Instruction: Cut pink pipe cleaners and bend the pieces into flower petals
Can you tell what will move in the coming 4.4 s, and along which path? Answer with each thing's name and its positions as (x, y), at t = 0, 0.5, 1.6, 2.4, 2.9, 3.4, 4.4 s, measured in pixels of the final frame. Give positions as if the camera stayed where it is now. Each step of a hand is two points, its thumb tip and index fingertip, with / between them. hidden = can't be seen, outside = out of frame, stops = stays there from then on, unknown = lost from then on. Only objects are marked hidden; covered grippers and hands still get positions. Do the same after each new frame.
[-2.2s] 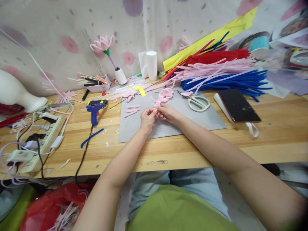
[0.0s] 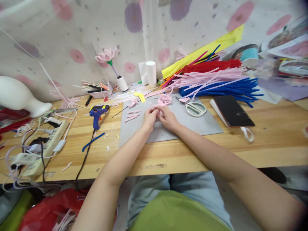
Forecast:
pink pipe cleaner petal: (158, 110) (158, 112) (159, 110) (157, 109) (157, 109) (162, 104) hidden
left hand: (158, 110)/(157, 111) (154, 115)/(154, 117) (159, 115)/(159, 118) (159, 112)/(157, 118) (158, 114)/(157, 117) (163, 112)/(160, 116) (137, 106)/(137, 108)
right hand: (157, 115)/(154, 108) (158, 114)/(158, 109) (155, 110)/(158, 115) (152, 112)/(157, 116) (161, 102)/(160, 111) (167, 99)/(165, 108) (159, 114)/(156, 109)

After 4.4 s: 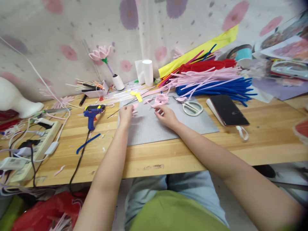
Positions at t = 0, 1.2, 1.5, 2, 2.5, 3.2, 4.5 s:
pink pipe cleaner petal: (132, 109) (158, 111) (157, 111) (155, 108) (154, 107) (156, 105) hidden
pink pipe cleaner petal: (130, 103) (130, 103) (130, 103) (130, 103) (130, 103) (130, 103) (154, 114)
left hand: (133, 106)/(133, 108) (158, 114)/(157, 119) (157, 114)/(156, 117) (157, 111)/(155, 116) (156, 110)/(154, 115) (162, 111)/(161, 112) (154, 114)/(152, 113)
right hand: (156, 113)/(153, 109) (154, 111)/(158, 113) (152, 110)/(157, 113) (151, 108)/(154, 113) (150, 110)/(151, 113) (163, 109)/(166, 105) (153, 115)/(152, 112)

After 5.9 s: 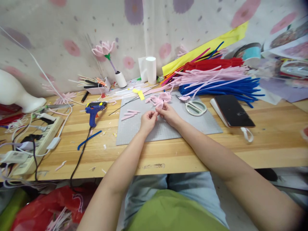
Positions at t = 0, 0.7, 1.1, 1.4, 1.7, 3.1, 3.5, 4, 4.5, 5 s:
pink pipe cleaner petal: (159, 106) (154, 108) (164, 107) (165, 100) hidden hidden hidden hidden hidden hidden
pink pipe cleaner petal: (184, 98) (184, 98) (184, 98) (184, 98) (184, 98) (154, 101) (147, 87) hidden hidden hidden
bunch of long pink pipe cleaners: hidden hidden hidden hidden hidden hidden hidden (204, 82) (200, 78) (194, 78)
left hand: (159, 112)/(158, 116) (156, 110)/(156, 115) (150, 107)/(153, 115) (149, 107)/(152, 114) (154, 113)/(155, 115) (156, 103)/(154, 107) (149, 93)/(151, 98) (146, 110)/(148, 110) (145, 116)/(144, 109) (133, 112)/(135, 107)
right hand: (155, 108)/(158, 107) (151, 109)/(155, 111) (162, 107)/(165, 104) (166, 104)/(168, 100) (168, 107)/(170, 100) (155, 105)/(153, 107) (165, 95)/(161, 86) (206, 84)/(203, 82) (206, 79)/(203, 77) (198, 76)/(197, 76)

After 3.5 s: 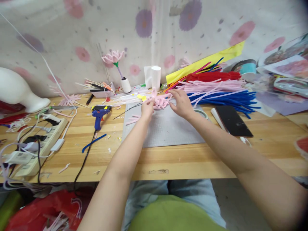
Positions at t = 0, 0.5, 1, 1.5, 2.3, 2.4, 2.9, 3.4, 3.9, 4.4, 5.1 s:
bunch of long pink pipe cleaners: hidden (206, 92) (202, 89) (196, 88) (176, 99) (177, 100) (163, 99) (166, 106) (157, 116) (128, 91) (159, 129)
left hand: (155, 100)/(156, 104) (150, 116)/(152, 115) (149, 122)/(148, 114) (137, 117)/(140, 112) (166, 115)/(163, 108) (167, 114)/(165, 111) (141, 115)/(141, 118) (154, 122)/(154, 126) (144, 124)/(142, 127) (121, 115)/(120, 117) (139, 129)/(137, 129)
right hand: (169, 103)/(166, 94) (208, 95)/(205, 92) (208, 90)/(205, 87) (200, 86)/(199, 86) (169, 109)/(165, 109) (168, 112)/(164, 111) (193, 92)/(188, 91) (167, 118)/(159, 109) (168, 116)/(165, 112) (167, 114)/(162, 109) (171, 114)/(166, 114)

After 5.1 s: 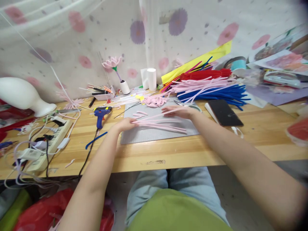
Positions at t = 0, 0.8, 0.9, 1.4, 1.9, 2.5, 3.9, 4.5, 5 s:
bunch of long pink pipe cleaners: (156, 124) (150, 123) (143, 127) stops
single pink pipe cleaner: hidden (148, 117) (147, 113) (158, 112) (158, 115) (158, 115) (158, 114) (147, 115) (136, 113)
left hand: (137, 126)/(137, 126) (134, 121)/(136, 120) (136, 118)/(137, 119) (152, 114)/(153, 116) (156, 118)/(157, 120) (160, 124)/(159, 122) (155, 127)/(153, 123) (141, 128)/(142, 126) (135, 126)/(133, 124)
right hand: (166, 109)/(162, 111) (159, 117)/(157, 118) (159, 113)/(159, 115) (158, 97)/(156, 99) (156, 96)/(154, 101) (156, 94)/(153, 100) (159, 104)/(164, 105) (172, 103)/(173, 104) (188, 112)/(190, 112)

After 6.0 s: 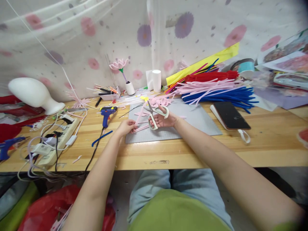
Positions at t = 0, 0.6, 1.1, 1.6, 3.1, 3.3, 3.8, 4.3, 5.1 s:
white-handled scissors: (154, 114) (157, 110) (159, 107) (182, 100) (160, 107) (166, 100) (167, 99) (166, 100) (165, 100)
single pink pipe cleaner: (140, 115) (144, 115) (143, 110) (147, 112) (155, 112) (154, 111) (160, 112) stops
left hand: (140, 127)/(137, 125) (137, 125)/(139, 125) (134, 121)/(136, 122) (137, 113)/(139, 109) (151, 113)/(152, 111) (146, 115)/(147, 116) (156, 115)/(156, 117) (159, 118)/(159, 118) (160, 120)/(160, 121)
right hand: (157, 106)/(150, 119) (161, 101)/(153, 111) (156, 106)/(157, 111) (180, 94)/(177, 104) (162, 113)/(164, 110) (165, 107)/(168, 104) (159, 101)/(165, 99) (157, 101)/(164, 99) (156, 101)/(161, 100)

